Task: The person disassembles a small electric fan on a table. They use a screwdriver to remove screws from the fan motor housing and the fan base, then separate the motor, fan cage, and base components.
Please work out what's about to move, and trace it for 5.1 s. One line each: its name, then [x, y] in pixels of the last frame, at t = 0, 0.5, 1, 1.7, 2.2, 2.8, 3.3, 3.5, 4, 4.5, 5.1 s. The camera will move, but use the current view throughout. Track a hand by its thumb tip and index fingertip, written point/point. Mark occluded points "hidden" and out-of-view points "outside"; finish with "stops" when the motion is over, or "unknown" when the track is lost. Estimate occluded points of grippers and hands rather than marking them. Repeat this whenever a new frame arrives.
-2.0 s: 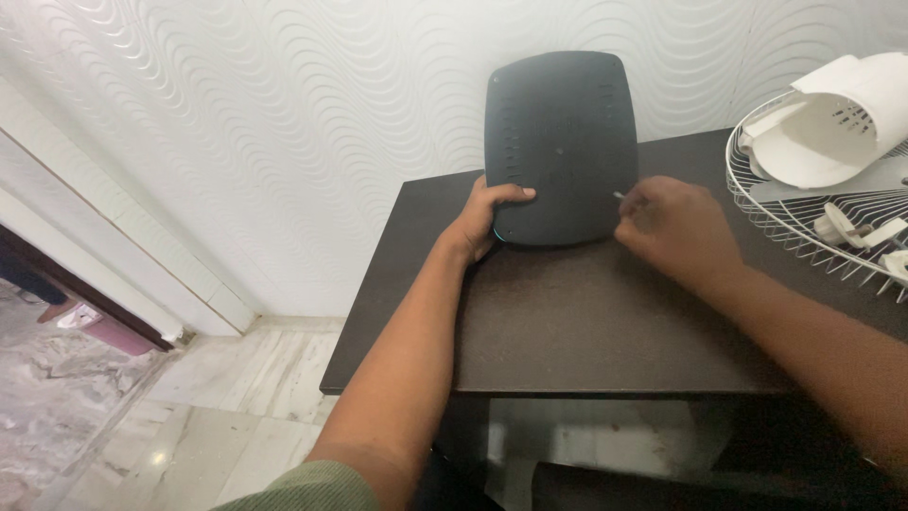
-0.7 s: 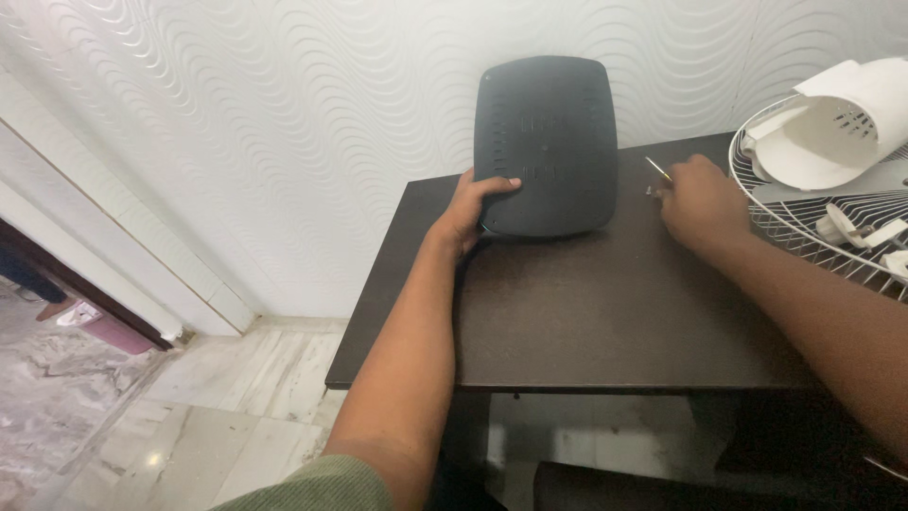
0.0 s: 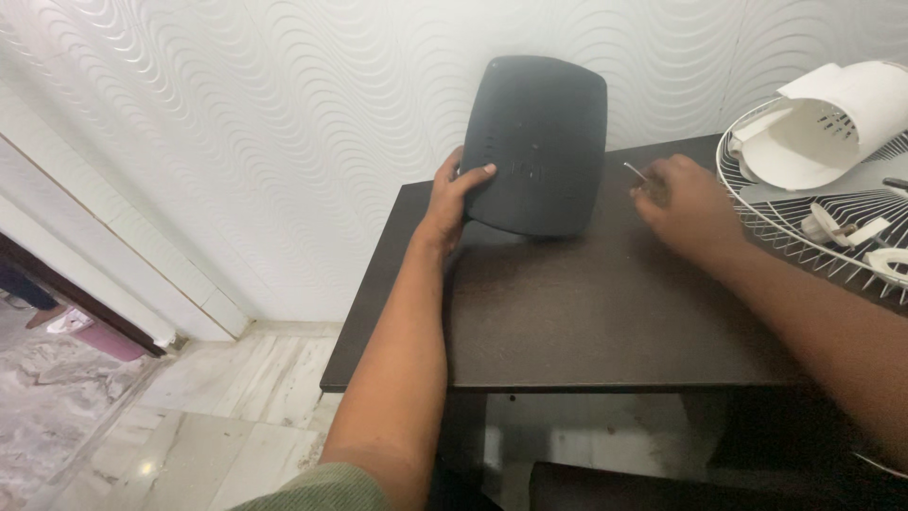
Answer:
black plastic base cover: [535, 146] [494, 174] [503, 165] [491, 162] [517, 146] [526, 136] [536, 136] stops
yellow-handled screwdriver: [647, 179] [645, 179] [605, 211] [619, 214] [618, 191] [630, 195] [626, 201] [616, 201] stops
small silver screw: [494, 64] [494, 64] [494, 64] [494, 64] [494, 64] [494, 64] [608, 194] [608, 196] stops
left hand: [494, 171]/[482, 149] [426, 146]/[413, 141] [476, 197]/[449, 166] [446, 151]/[435, 130] [509, 190]/[466, 169] [531, 189]/[504, 174] stops
right hand: [637, 195]/[650, 183] [638, 190]/[641, 175] [596, 235]/[579, 185] [593, 229]/[585, 187] [630, 203]/[615, 193] [628, 200]/[628, 194] [622, 208]/[624, 199] [618, 214]/[623, 204] [616, 216]/[624, 213] [618, 211]/[627, 212] [618, 209]/[632, 213]

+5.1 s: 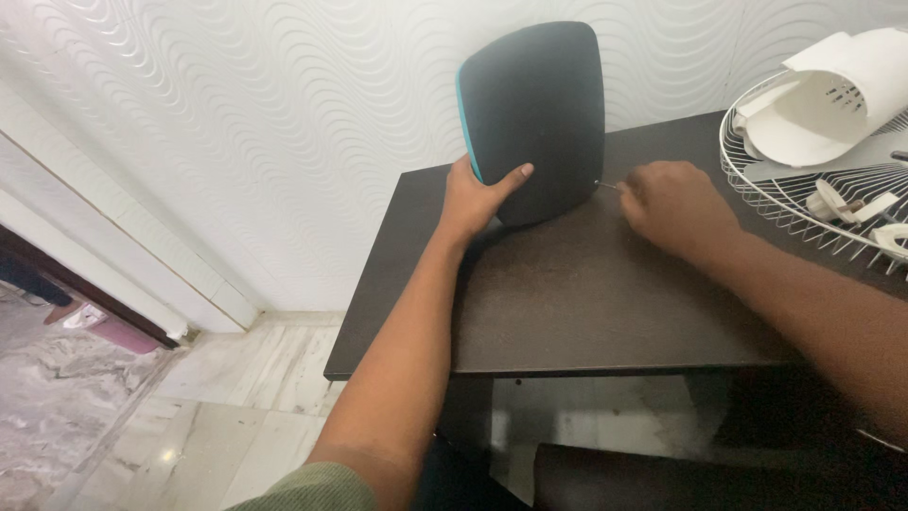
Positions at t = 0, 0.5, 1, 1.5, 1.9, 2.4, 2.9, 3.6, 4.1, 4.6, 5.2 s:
black plastic base cover: [535, 122] [534, 122] [532, 122] [531, 119] [529, 116] [529, 115] [528, 118] [529, 115] [527, 115] [533, 115] [554, 116]
yellow-handled screwdriver: [617, 186] [620, 185] [625, 189] [629, 185] [626, 182] [625, 182] [624, 182] [626, 184] [627, 185] [635, 173] [626, 183]

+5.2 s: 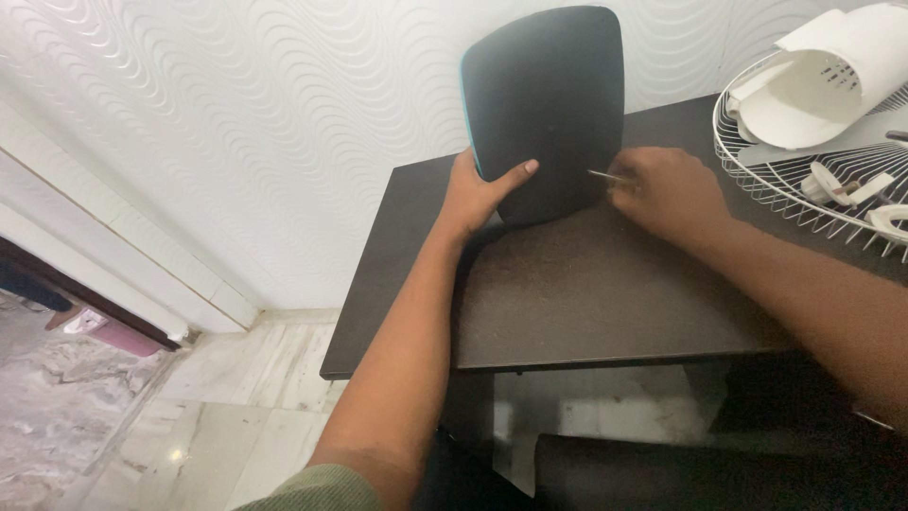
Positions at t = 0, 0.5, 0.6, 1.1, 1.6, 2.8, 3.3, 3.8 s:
black plastic base cover: [545, 114] [541, 115] [540, 114] [540, 117] [538, 120] [539, 147] [591, 172] [593, 257]
teal fan base: [467, 114] [464, 115] [462, 115] [464, 118] [462, 120] [470, 151] [527, 125] [520, 131]
yellow-handled screwdriver: [619, 179] [676, 134] [677, 135] [657, 152] [658, 149] [592, 54] [702, 86] hidden
left hand: [535, 166]/[510, 147] [529, 166]/[504, 146] [528, 166]/[504, 146] [525, 166]/[501, 148] [524, 167]/[503, 150] [487, 159]/[491, 140] [454, 145]/[492, 148] [455, 139]/[472, 160]
right hand: [614, 190]/[619, 180] [648, 150]/[650, 141] [651, 149]/[648, 141] [638, 170]/[646, 167] [636, 181]/[649, 168] [545, 110]/[554, 39] [649, 132]/[647, 104] [677, 290]/[656, 262]

